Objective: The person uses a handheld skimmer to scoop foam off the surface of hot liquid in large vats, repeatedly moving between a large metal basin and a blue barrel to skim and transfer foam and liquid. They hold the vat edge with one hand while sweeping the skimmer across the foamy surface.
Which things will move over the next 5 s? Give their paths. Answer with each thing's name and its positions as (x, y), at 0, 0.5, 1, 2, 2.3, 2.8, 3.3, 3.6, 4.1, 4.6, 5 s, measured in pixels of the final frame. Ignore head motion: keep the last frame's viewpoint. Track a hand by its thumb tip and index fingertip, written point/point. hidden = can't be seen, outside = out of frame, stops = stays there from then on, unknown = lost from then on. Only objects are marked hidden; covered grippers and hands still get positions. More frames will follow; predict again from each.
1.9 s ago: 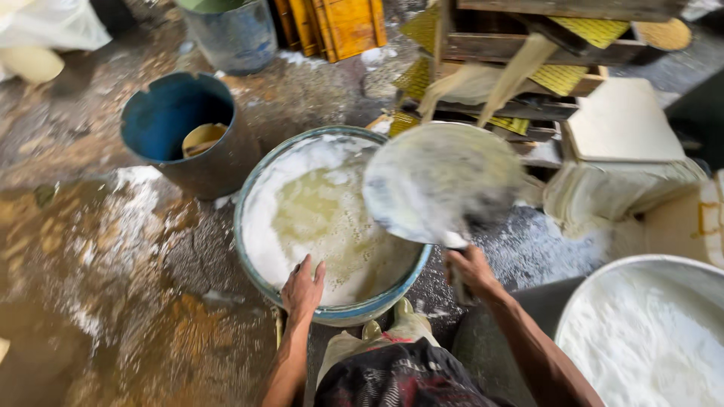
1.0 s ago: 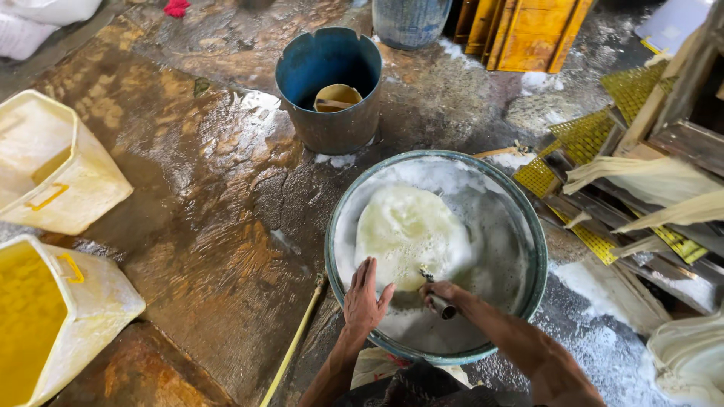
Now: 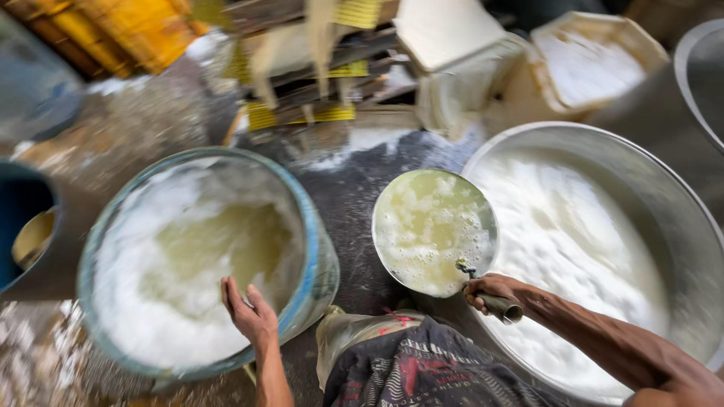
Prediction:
round metal skimmer with short handle: (437, 235) (549, 256) (599, 283) (232, 202) (212, 209) (223, 253) (257, 222) (344, 213) (505, 235) (578, 241) (607, 303)
left hand: (253, 287)/(233, 277) (457, 274)/(447, 254) (441, 256)/(431, 236) (224, 305)/(205, 302) (220, 308)/(201, 307) (214, 313)/(193, 314) (205, 318)/(185, 313) (239, 292)/(225, 279) (406, 257)/(399, 243) (439, 255)/(426, 233) (442, 246)/(427, 219)
right hand: (468, 286)/(468, 294) (531, 297)/(533, 300) (571, 320)/(572, 323) (287, 235)/(295, 242) (252, 209)/(262, 198) (263, 268)/(267, 272) (312, 248)/(317, 254) (388, 256)/(389, 265) (504, 285)/(503, 287) (544, 266)/(546, 268) (571, 328)/(570, 330)

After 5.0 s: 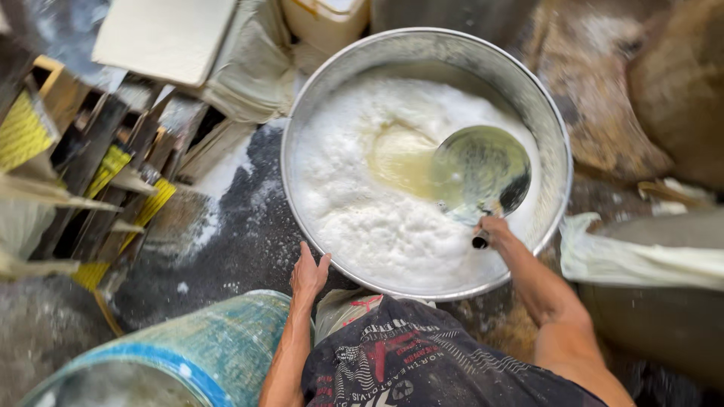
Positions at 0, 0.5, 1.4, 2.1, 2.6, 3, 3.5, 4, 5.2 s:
round metal skimmer with short handle: (482, 177) (522, 150) (371, 110) (455, 166) (477, 190) (425, 142) (358, 128) (417, 161) (431, 148)
left hand: (328, 256)/(300, 242) (324, 260)/(293, 246) (314, 274)/(283, 262) (324, 254)/(291, 239) (325, 257)/(293, 242) (321, 266)/(289, 253) (318, 271)/(285, 258) (325, 257)/(291, 243) (323, 261)/(291, 247)
right hand: (475, 218)/(475, 221) (522, 188)/(555, 178) (389, 123)/(399, 95) (473, 180)/(487, 146) (491, 232)/(511, 220) (437, 178)/(446, 167) (377, 139)/(384, 103) (431, 178)/(432, 141) (441, 186)/(457, 174)

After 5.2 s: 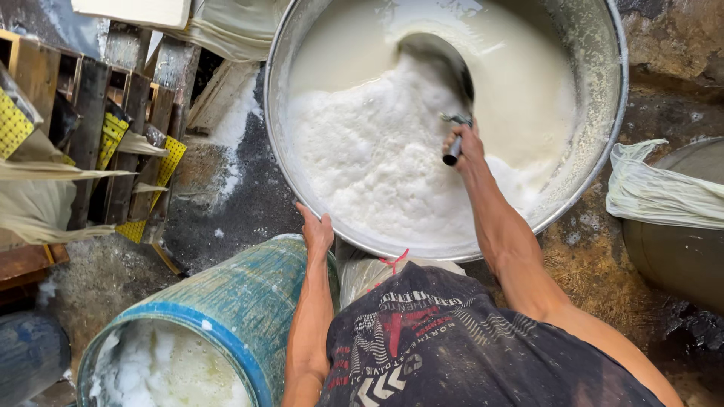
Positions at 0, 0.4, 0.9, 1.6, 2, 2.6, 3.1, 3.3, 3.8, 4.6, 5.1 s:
round metal skimmer with short handle: (441, 77) (359, 42) (407, 83) (515, 118) (481, 108) (355, 55) (386, 102) (411, 120) (496, 140) (141, 318) (189, 342)
left hand: (327, 214)/(294, 201) (324, 218)/(291, 207) (326, 214)/(292, 201) (328, 204)/(293, 190) (328, 205)/(293, 192) (326, 209)/(292, 198) (327, 201)/(291, 188) (330, 197)/(293, 184) (256, 249)/(236, 242) outside outside
right hand: (452, 124)/(473, 106) (391, 53)/(408, 20) (426, 96)/(423, 51) (534, 156)/(562, 122) (489, 153)/(512, 137) (387, 66)/(399, 33) (399, 110)/(405, 74) (425, 130)/(431, 91) (523, 138)/(524, 92) (221, 322)/(229, 321) (205, 318)/(203, 305)

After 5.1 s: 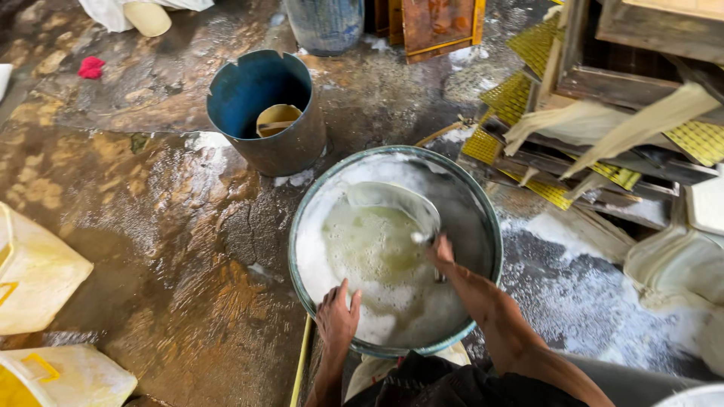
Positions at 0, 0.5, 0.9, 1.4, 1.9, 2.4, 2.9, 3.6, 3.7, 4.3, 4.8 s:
round metal skimmer with short handle: (396, 217) (379, 244) (437, 253) (598, 401) outside outside outside (497, 238) (450, 217) (401, 233) (406, 231)
left hand: (358, 293)/(345, 280) (355, 290)/(331, 272) (347, 284)/(332, 267) (487, 332)/(487, 310) outside outside (569, 393)/(569, 357) (370, 295)/(356, 280) (370, 289)/(354, 277) (372, 292)/(356, 281) (366, 286)/(360, 282)
right hand: (423, 238)/(434, 235) (399, 285)/(398, 291) (467, 318)/(470, 329) outside outside outside outside (498, 319)/(496, 329) (468, 286)/(469, 294) (410, 272)/(410, 278) (430, 282)/(431, 288)

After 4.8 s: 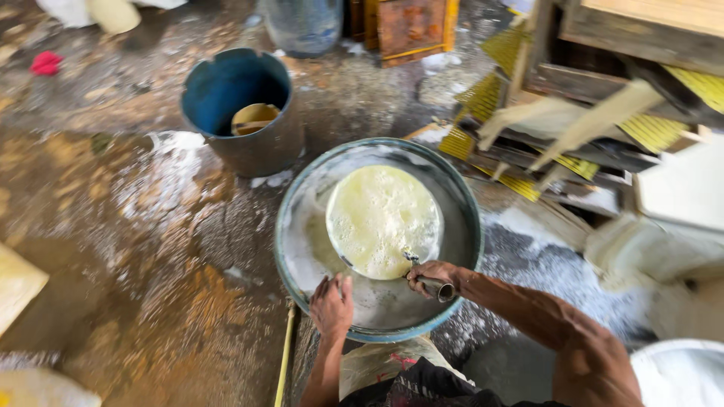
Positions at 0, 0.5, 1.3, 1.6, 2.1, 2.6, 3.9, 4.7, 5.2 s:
round metal skimmer with short handle: (385, 224) (509, 302) outside outside outside outside outside outside outside
left hand: (347, 278)/(340, 275) (358, 271)/(349, 262) (550, 397)/(542, 357) (547, 397)/(549, 355) (550, 400)/(551, 357) (536, 393)/(537, 353) (545, 397)/(548, 357) (538, 393)/(539, 354) (524, 386)/(525, 347)
right hand: (410, 272)/(411, 278) (518, 375)/(520, 384) outside outside outside outside outside outside outside

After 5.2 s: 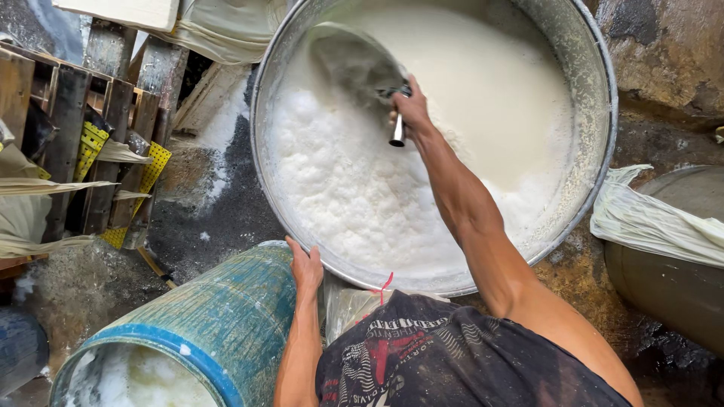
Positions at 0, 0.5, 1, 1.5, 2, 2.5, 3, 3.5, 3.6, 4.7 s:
round metal skimmer with short handle: (360, 70) (386, 115) (481, 143) (474, 163) (391, 79) (366, 103) (466, 112) (494, 149) (488, 147) (372, 97)
left hand: (315, 247)/(285, 237) (316, 243)/(285, 231) (321, 236)/(289, 222) (320, 236)/(289, 223) (317, 241)/(286, 230) (316, 247)/(284, 236) (319, 238)/(289, 225) (321, 234)/(289, 221) (321, 234)/(289, 221) (316, 248)/(284, 236)
right hand: (392, 97)/(410, 66) (407, 126)/(405, 83) (493, 160)/(514, 122) (486, 207)/(515, 186) (413, 120)/(430, 96) (391, 111)/(384, 69) (486, 128)/(496, 85) (512, 186)/(543, 156) (503, 190)/(535, 162) (397, 103)/(390, 62)

